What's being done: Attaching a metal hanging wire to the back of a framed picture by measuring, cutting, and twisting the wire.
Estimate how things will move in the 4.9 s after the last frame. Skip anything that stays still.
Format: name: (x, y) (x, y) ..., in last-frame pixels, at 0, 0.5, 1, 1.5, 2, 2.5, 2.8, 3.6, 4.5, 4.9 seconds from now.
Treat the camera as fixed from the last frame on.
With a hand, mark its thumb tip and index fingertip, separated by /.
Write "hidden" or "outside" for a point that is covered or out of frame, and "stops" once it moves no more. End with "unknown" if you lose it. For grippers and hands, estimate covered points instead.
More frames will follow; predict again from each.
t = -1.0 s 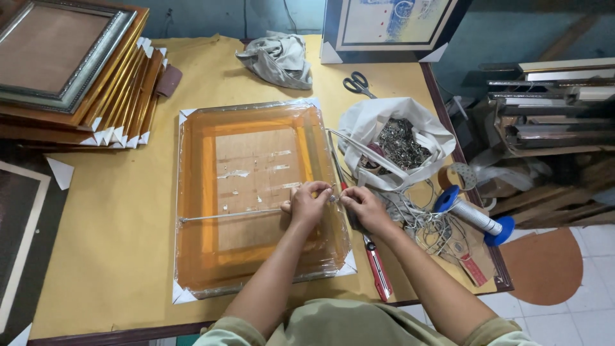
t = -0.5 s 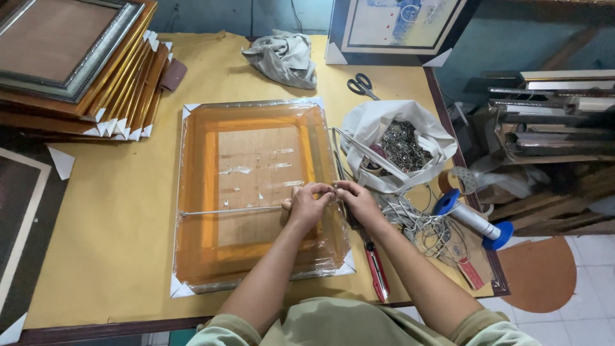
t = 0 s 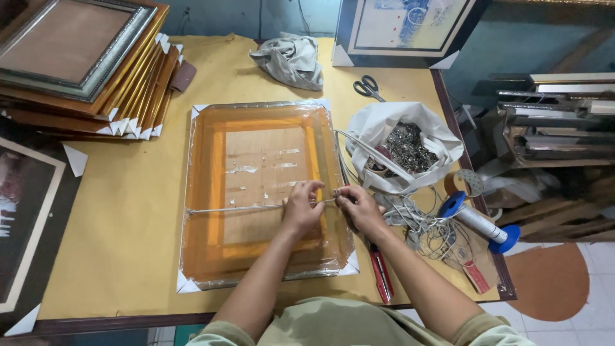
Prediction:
left hand: (324, 206)/(323, 188) (317, 207)/(321, 197) (317, 206)/(315, 202) (332, 209)/(328, 208) (329, 207)/(322, 197) (329, 209)/(326, 209) (329, 211)/(325, 209) (337, 212)/(331, 198) (199, 215)/(177, 207) (151, 201)/(153, 198)
right hand: (338, 198)/(335, 194) (332, 199)/(331, 189) (330, 205)/(328, 207) (333, 207)/(329, 210) (343, 204)/(329, 193) (333, 207)/(333, 194) (332, 208)/(332, 204) (350, 194)/(351, 186) (329, 217)/(336, 203) (350, 205)/(354, 199)

